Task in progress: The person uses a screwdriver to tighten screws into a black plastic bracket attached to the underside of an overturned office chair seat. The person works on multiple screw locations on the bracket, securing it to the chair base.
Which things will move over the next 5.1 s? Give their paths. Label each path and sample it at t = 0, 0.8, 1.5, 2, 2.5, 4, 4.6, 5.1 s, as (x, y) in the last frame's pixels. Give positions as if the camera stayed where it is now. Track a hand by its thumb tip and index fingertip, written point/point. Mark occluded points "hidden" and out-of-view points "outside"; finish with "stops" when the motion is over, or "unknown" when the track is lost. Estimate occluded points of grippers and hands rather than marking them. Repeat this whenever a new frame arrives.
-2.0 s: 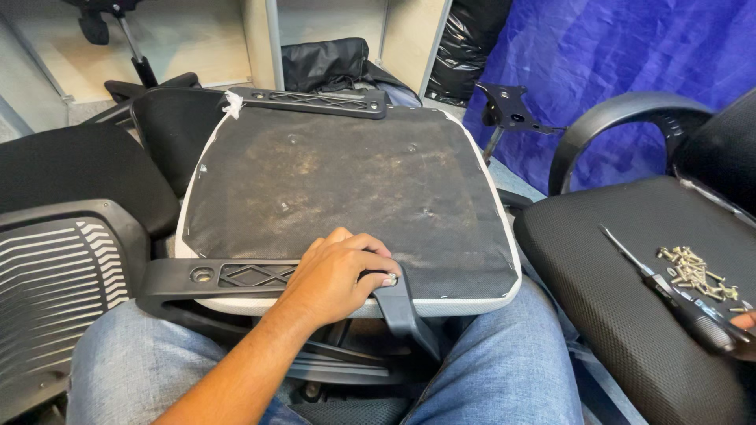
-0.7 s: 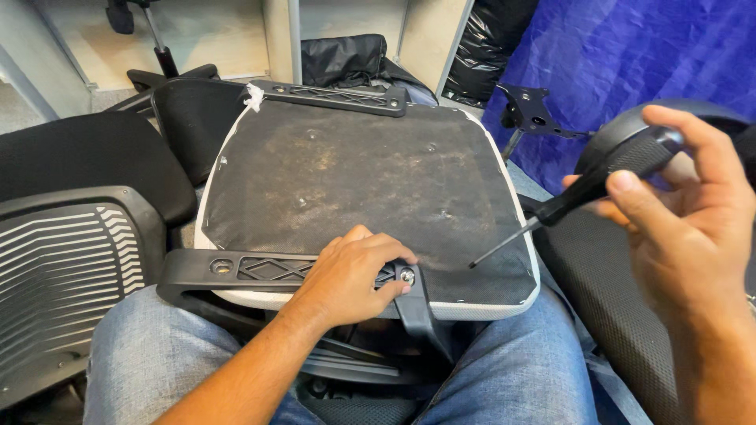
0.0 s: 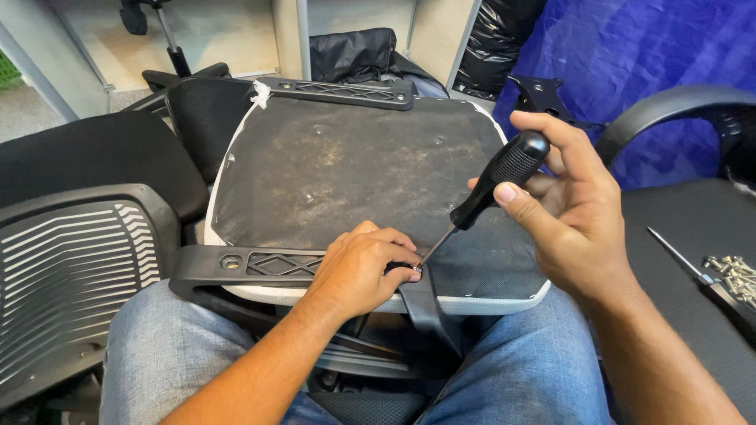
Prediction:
black-handled screwdriver: (484, 197) (478, 229) (492, 257) (487, 274) (490, 276) (496, 274) (487, 280) (484, 282)
silver bracket screw: (417, 270) (417, 276) (424, 287) (423, 285) (424, 291) stops
right hand: (504, 190)/(520, 119) (483, 203)/(506, 150) (490, 204)/(510, 158) (470, 230)/(488, 161) (486, 219)/(504, 159) (501, 209)/(501, 155) (485, 212)/(487, 158) (454, 215)/(473, 170)

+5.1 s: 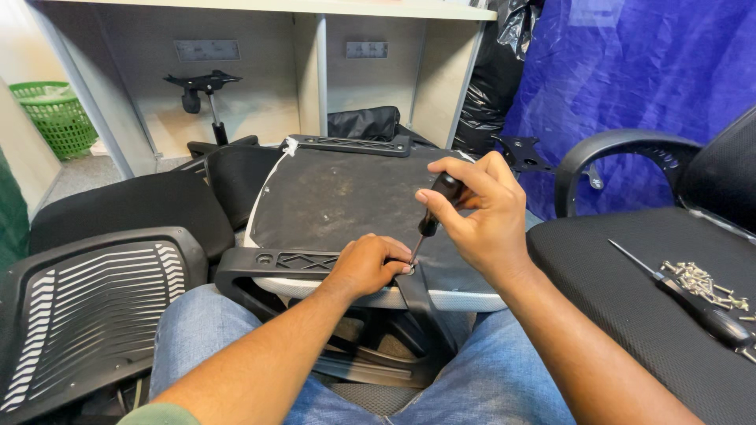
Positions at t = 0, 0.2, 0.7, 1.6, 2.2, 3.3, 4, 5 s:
black-handled screwdriver: (433, 216) (433, 213) (440, 214) (433, 210) (431, 206) (434, 213) (434, 212) (422, 206)
left hand: (411, 270)/(411, 259) (408, 271)/(408, 259) (409, 271)/(409, 260) (411, 276)/(407, 260) (413, 276)/(404, 260) (410, 280)/(405, 259) (412, 301)/(403, 255) (396, 307)/(404, 250)
right hand: (422, 194)/(431, 164) (440, 189)/(437, 150) (439, 193)/(440, 160) (438, 193)/(432, 141) (433, 180)/(433, 142) (427, 184)/(433, 158) (431, 176)/(439, 151) (430, 178)/(422, 137)

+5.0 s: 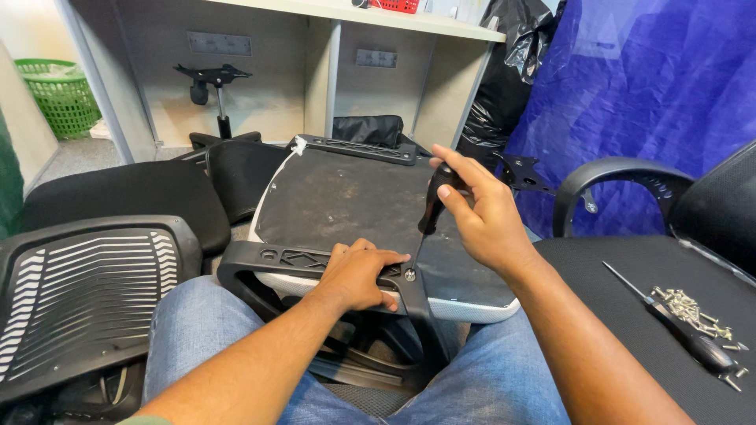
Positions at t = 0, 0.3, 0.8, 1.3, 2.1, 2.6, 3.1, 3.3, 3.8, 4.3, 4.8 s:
left hand: (394, 314)/(406, 258) (395, 315)/(406, 259) (395, 315)/(405, 259) (397, 308)/(405, 260) (399, 309)/(405, 260) (396, 306)/(403, 262) (395, 302)/(406, 262) stops
right hand: (442, 189)/(437, 148) (433, 194)/(442, 163) (438, 197)/(442, 162) (454, 188)/(450, 156) (437, 187)/(440, 164) (430, 189)/(425, 165) (436, 191)/(429, 157) (430, 193)/(433, 165) (441, 196)/(447, 152) (443, 191)/(438, 158) (445, 182)/(448, 166)

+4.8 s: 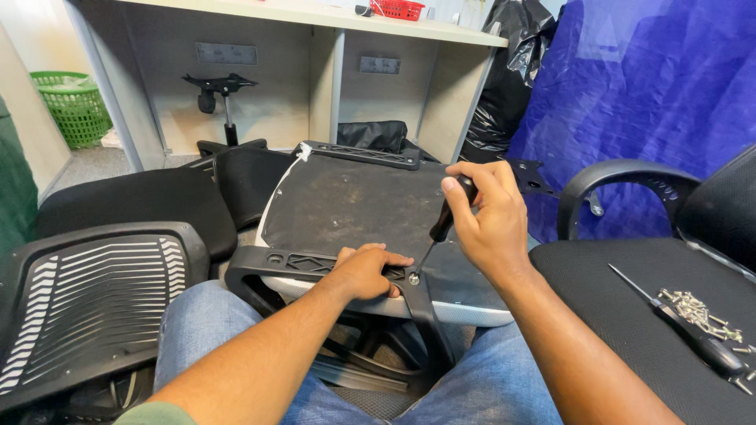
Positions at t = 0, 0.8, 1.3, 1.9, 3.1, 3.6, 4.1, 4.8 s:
right hand: (448, 185)/(451, 169) (448, 187)/(445, 155) (432, 193)/(434, 176) (441, 190)/(444, 173) (444, 187)/(451, 170) (462, 187)/(460, 162) (462, 186)/(451, 160) (438, 191)/(435, 162)

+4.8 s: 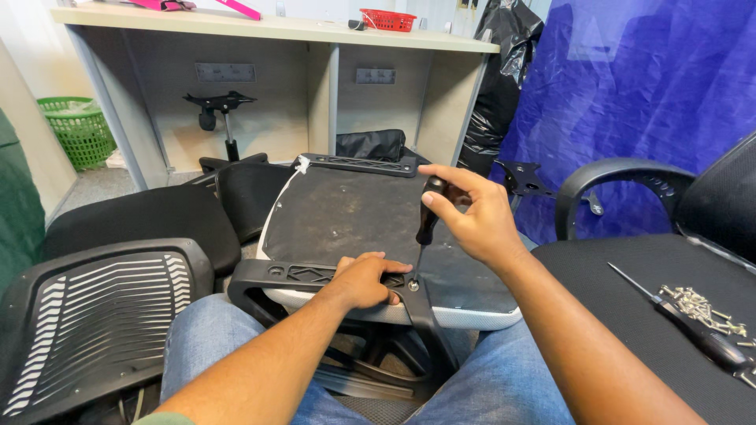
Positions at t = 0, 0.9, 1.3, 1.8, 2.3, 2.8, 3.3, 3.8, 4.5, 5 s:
right hand: (428, 197)/(425, 168) (448, 193)/(441, 163) (426, 199)/(429, 175) (427, 195)/(426, 167) (437, 190)/(434, 159) (436, 186)/(427, 163) (423, 193)/(429, 173) (426, 194)/(424, 169) (418, 194)/(421, 176) (428, 190)/(419, 168)

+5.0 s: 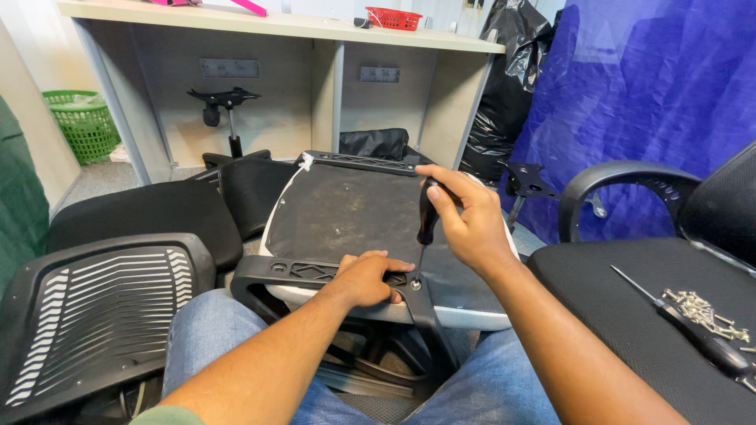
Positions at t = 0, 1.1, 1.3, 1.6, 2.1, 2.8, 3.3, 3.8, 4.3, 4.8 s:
right hand: (433, 189)/(425, 167) (437, 186)/(438, 163) (436, 191)/(431, 158) (425, 195)/(433, 170) (434, 196)/(431, 171) (449, 196)/(441, 170) (441, 195)/(430, 168) (445, 187)/(449, 170) (434, 196)/(445, 176) (436, 197)/(440, 174)

